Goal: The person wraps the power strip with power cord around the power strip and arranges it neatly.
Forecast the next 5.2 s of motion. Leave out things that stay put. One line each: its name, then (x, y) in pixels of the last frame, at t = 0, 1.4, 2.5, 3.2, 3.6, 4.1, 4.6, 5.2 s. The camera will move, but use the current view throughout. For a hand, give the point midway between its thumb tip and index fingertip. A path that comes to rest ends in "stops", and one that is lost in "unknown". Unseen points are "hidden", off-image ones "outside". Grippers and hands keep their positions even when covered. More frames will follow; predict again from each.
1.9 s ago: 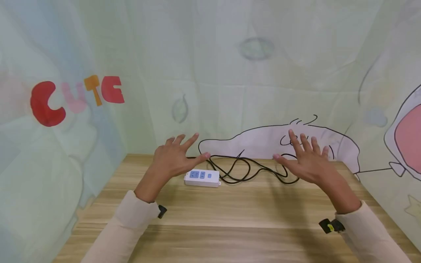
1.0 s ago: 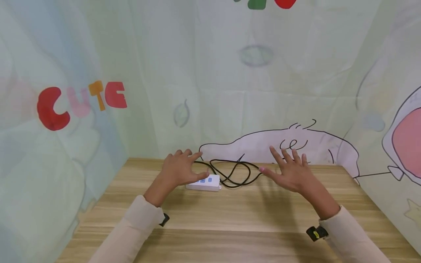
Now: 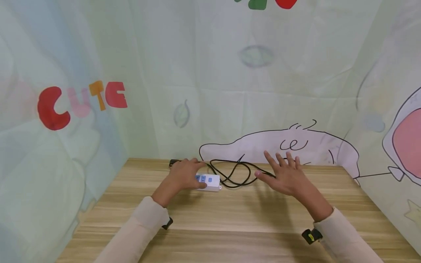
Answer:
white power strip with black cord: (204, 182) (205, 181) (206, 183) (207, 183) (207, 183) (207, 182) (208, 180) (213, 175)
right hand: (253, 162) (244, 170) (235, 170) (232, 171) (230, 171) (228, 169) stops

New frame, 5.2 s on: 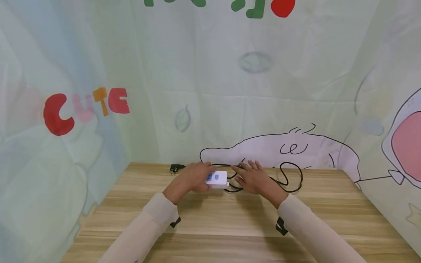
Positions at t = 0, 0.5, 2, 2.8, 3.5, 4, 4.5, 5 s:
white power strip with black cord: (213, 179) (216, 175) (220, 167) (219, 163) (217, 164) (219, 161) (222, 158) (222, 157)
left hand: (207, 178) (209, 174) (214, 168) (213, 164) (211, 165) (213, 161) (216, 158) (216, 157)
right hand: (226, 172) (227, 169) (232, 163) (238, 158) (238, 157) (234, 156) (227, 163) (223, 165)

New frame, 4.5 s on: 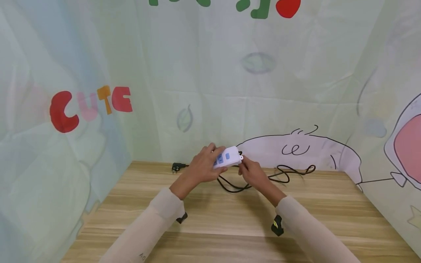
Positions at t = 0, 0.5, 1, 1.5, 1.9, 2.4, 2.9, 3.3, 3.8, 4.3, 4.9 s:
white power strip with black cord: (224, 158) (225, 157) (223, 157) (223, 158) (225, 160) (226, 161) (227, 166) (227, 165) (227, 166) stops
left hand: (218, 158) (218, 157) (217, 156) (216, 157) (217, 159) (218, 162) (219, 165) (218, 164) (219, 165) stops
right hand: (229, 162) (225, 165) (222, 169) (222, 175) (227, 177) (227, 177) (228, 177) (228, 172) (233, 163) (233, 159) (233, 154)

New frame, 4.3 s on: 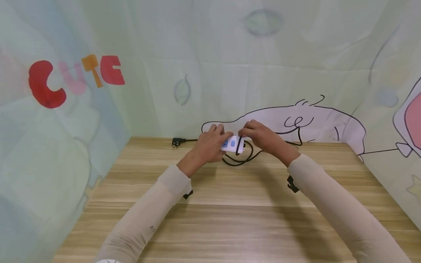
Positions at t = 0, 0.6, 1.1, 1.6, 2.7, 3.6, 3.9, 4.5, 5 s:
white power strip with black cord: (230, 144) (231, 144) (232, 144) (234, 141) (231, 131) (230, 131) (230, 131) (227, 131) (224, 131)
left hand: (221, 142) (223, 143) (224, 144) (226, 140) (222, 131) (218, 131) (217, 132) (216, 134) (211, 134)
right hand: (234, 136) (234, 131) (231, 131) (231, 130) (229, 141) (229, 148) (227, 148) stops

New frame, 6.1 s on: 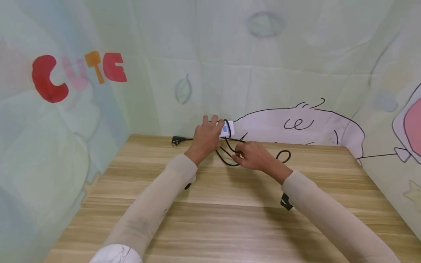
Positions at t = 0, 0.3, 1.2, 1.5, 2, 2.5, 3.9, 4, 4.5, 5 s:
white power strip with black cord: (224, 129) (225, 128) (225, 130) (226, 132) (229, 137) (230, 138) (232, 134) (232, 134) (233, 131) (230, 128)
left hand: (211, 131) (213, 129) (214, 130) (215, 132) (215, 136) (218, 135) (223, 132) (223, 132) (224, 129) (221, 127)
right hand: (228, 156) (228, 157) (228, 152) (229, 143) (227, 127) (228, 123) (232, 125) (233, 127) (242, 133) (242, 129)

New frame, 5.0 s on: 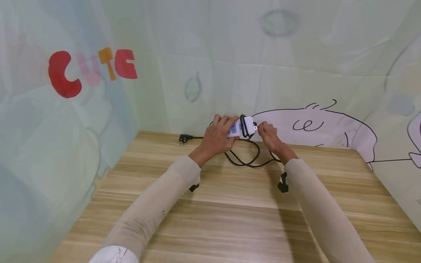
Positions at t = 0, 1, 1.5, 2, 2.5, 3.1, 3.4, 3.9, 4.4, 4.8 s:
white power strip with black cord: (238, 128) (238, 122) (232, 125) (233, 124) (232, 123) (225, 119) (223, 119) (226, 126) (233, 131) (236, 137)
left hand: (229, 127) (229, 121) (222, 124) (223, 124) (222, 122) (215, 119) (213, 120) (216, 126) (223, 130) (226, 136)
right hand: (250, 128) (236, 138) (233, 145) (235, 145) (236, 146) (243, 147) (243, 150) (245, 154) (243, 149) (240, 139)

